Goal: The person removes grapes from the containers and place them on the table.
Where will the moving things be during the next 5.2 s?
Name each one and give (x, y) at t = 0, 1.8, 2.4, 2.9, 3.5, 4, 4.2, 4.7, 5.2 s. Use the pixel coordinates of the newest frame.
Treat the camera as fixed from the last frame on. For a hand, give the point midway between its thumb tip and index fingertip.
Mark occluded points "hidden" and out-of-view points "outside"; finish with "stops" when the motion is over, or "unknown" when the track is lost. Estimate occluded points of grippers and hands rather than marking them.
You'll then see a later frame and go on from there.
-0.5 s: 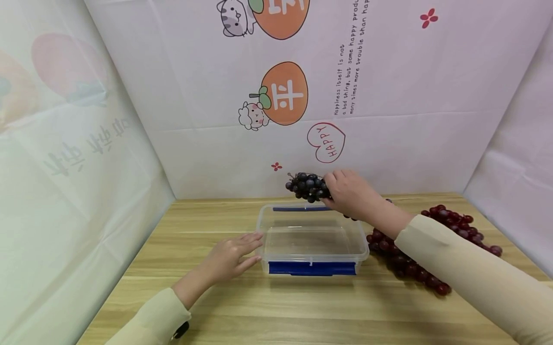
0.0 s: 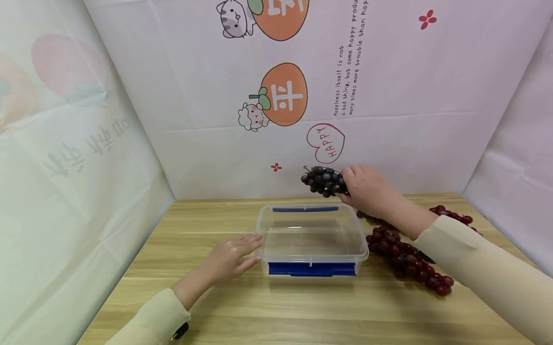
bunch of black grapes: (335, 185) (415, 194) (445, 208) (468, 224) (483, 242) (489, 259) (492, 263) (493, 272) (493, 271)
right hand: (348, 188) (434, 204) (461, 215) (482, 230) (502, 247) (509, 264) (513, 270) (514, 275) (517, 277)

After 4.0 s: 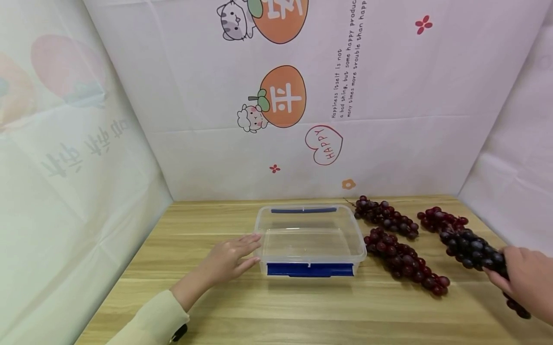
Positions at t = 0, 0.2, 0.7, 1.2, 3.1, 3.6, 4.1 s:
bunch of black grapes: (484, 259) (487, 263) (487, 272) (487, 271) (489, 277) stops
right hand: (504, 264) (507, 270) (509, 275) (511, 277) (499, 281) unknown

